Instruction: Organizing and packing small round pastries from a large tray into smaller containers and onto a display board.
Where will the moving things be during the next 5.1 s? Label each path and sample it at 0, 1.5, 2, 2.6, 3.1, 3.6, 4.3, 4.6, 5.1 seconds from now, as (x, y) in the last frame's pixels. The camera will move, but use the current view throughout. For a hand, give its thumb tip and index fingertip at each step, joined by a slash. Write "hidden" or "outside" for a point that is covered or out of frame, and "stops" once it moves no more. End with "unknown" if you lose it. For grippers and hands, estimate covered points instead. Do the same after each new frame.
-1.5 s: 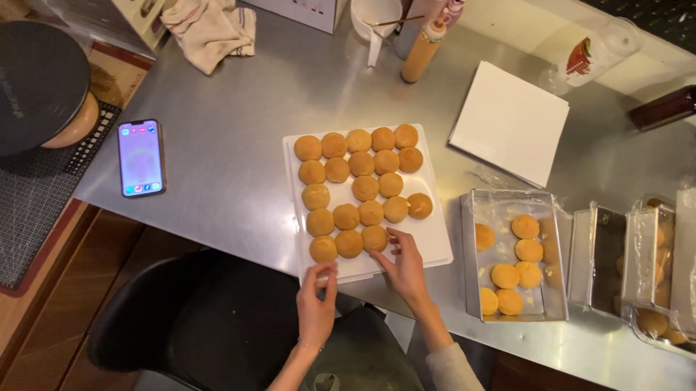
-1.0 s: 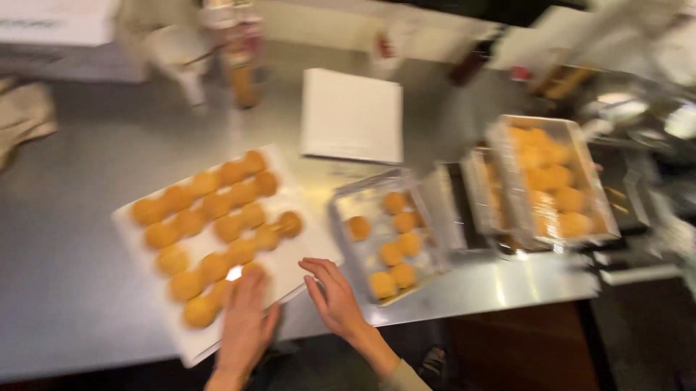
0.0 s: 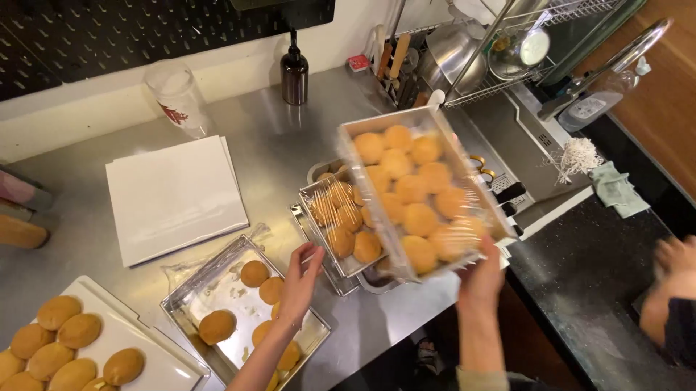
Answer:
deep metal tray of pastries covered in film: (422, 193) (427, 218) (432, 215) stops
shallow rectangular metal tray of pastries: (340, 225) (209, 338) (250, 328) (260, 320) (247, 330) stops
sheet of clear plastic wrap: (340, 219) (209, 332) (254, 318) (272, 307) (264, 304) (245, 263) (253, 262) stops
round golden pastry: hidden (216, 331) (241, 340) (247, 335) (228, 349) (228, 349) (256, 325) (139, 383) outside
round golden pastry: hidden (194, 307) (235, 306) (244, 300) (230, 310) stops
round golden pastry: hidden (187, 358) (225, 346) (232, 339) (218, 352) stops
round golden pastry: hidden (226, 381) (247, 378) (256, 371) (247, 381) stops
left hand: (318, 248)/(313, 243) outside outside/(207, 380) outside (161, 368)/(179, 371) (139, 251)/(124, 252) outside outside outside
right hand: (483, 239)/(477, 232) (455, 276)/(460, 281) (437, 334)/(437, 325) (337, 315)/(339, 319) (344, 290)/(340, 293) (252, 350)/(251, 324) (269, 330)/(278, 298) (168, 385)/(182, 336) outside

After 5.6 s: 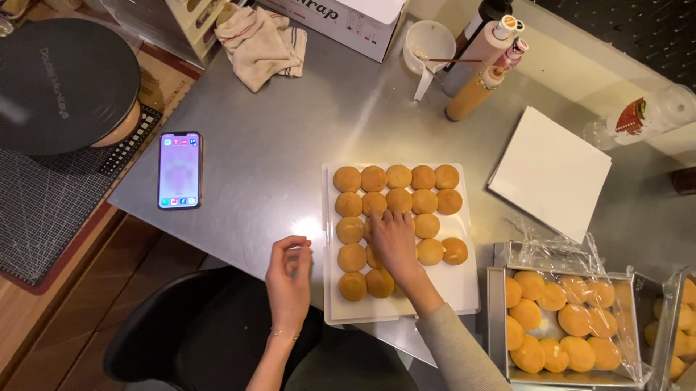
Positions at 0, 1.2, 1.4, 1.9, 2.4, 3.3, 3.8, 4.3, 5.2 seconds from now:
round golden pastry: (551, 295) (551, 295) (551, 295) (552, 292) (467, 224) (447, 224) stops
left hand: (306, 249)/(306, 244) (385, 239)/(373, 226) (384, 265)/(379, 257) (371, 296)/(368, 288) (359, 279)/(357, 270) (320, 268)/(319, 260) (460, 284)/(456, 265) (401, 314)/(397, 304) (376, 311)/(374, 301)
right hand: (367, 229)/(375, 211) (559, 336)/(561, 321) (563, 318)/(555, 293) (566, 298)/(556, 281) (459, 233)/(471, 214) (483, 224)/(479, 216) (562, 340)/(559, 330) (523, 310)/(531, 291) (502, 307)/(525, 302)

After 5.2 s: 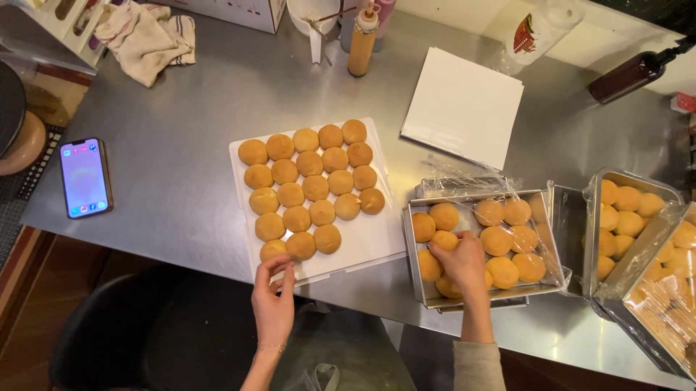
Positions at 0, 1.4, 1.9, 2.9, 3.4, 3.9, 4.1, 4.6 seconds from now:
round golden pastry: (444, 242) (367, 241) (355, 232) stops
left hand: (289, 268)/(288, 260) (330, 267)/(334, 263) (324, 256)/(333, 250) (369, 261)/(372, 228) (308, 286)/(292, 264) (298, 271)/(290, 251) (296, 266)/(289, 246) (297, 255)/(291, 235)
right hand: (431, 245)/(456, 236) (350, 252)/(368, 227) (372, 245)/(374, 232) (471, 236)/(472, 222) (452, 240)/(454, 230) (485, 264)/(480, 247) (434, 286)/(447, 262) (459, 284)/(459, 269)

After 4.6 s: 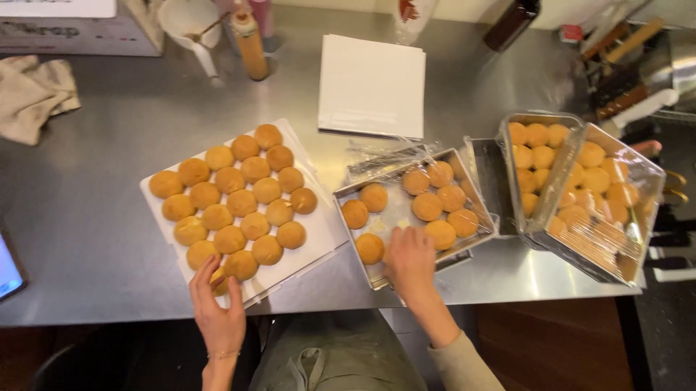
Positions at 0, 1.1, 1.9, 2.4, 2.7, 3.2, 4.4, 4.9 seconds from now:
round golden pastry: (396, 260) (312, 225) stops
left hand: (229, 278)/(217, 260) (210, 303)/(206, 285) (297, 254)/(291, 227) (300, 250)/(295, 227) (208, 309)/(213, 300) (224, 297)/(236, 286) (266, 285)/(269, 277) (265, 270)/(234, 254)
right hand: (406, 258)/(400, 244) (312, 231)/(328, 214) (308, 249)/(319, 211) (313, 244)/(315, 209) (323, 252)/(332, 229) (288, 262)/(286, 230) (293, 253)/(290, 227) (294, 248)/(290, 228)

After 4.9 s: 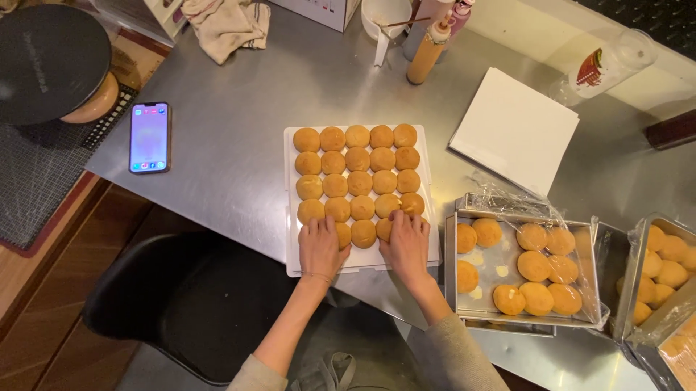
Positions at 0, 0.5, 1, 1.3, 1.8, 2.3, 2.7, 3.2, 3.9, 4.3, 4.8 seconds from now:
round golden pastry: (385, 229) (436, 265) (433, 269) (425, 262) (362, 231) stops
round golden pastry: (363, 234) (385, 236) (391, 230) stops
left hand: (348, 248)/(331, 221) (396, 248)/(374, 226) (391, 243)/(381, 221) (392, 241)/(380, 216) (300, 262)/(288, 248) (319, 251)/(301, 230) (340, 249)/(344, 226) (347, 250)/(351, 229) (342, 278)/(348, 263) (338, 273)/(340, 254) (393, 339)/(396, 327)
right hand: (384, 241)/(392, 221) (420, 273)/(458, 255) (419, 278)/(451, 256) (413, 272)/(443, 248) (337, 249)/(339, 219) (346, 247)/(353, 229) (392, 253)/(397, 246) (397, 246)/(400, 237) (416, 269)/(434, 239) (420, 269)/(427, 250) (451, 354)/(436, 353)

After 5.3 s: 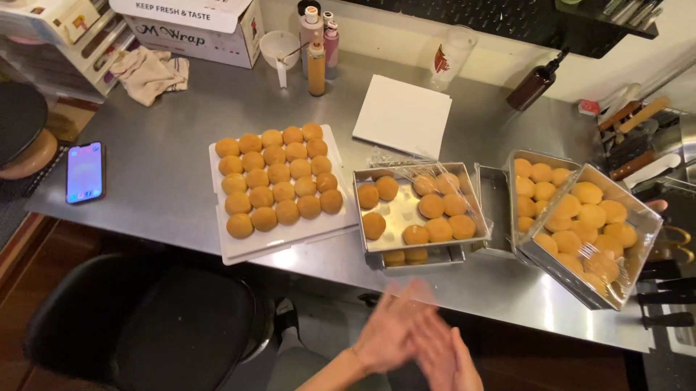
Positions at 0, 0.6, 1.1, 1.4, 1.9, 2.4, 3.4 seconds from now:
sheet of clear plastic wrap: (433, 176) (433, 176) (433, 176) (433, 176) (433, 176) (440, 174) (409, 214)
left hand: (420, 347)/(427, 302) (290, 237)/(300, 232) (311, 223)/(312, 221) (311, 222)/(319, 221) (303, 235)/(315, 235) (395, 144)/(422, 136) (339, 261)/(340, 254)
right hand: (451, 331)/(433, 319) (315, 235)/(326, 210) (328, 216)/(340, 196) (330, 215)/(345, 195) (331, 227)/(341, 211) (485, 223)/(488, 209) (482, 265)/(484, 259)

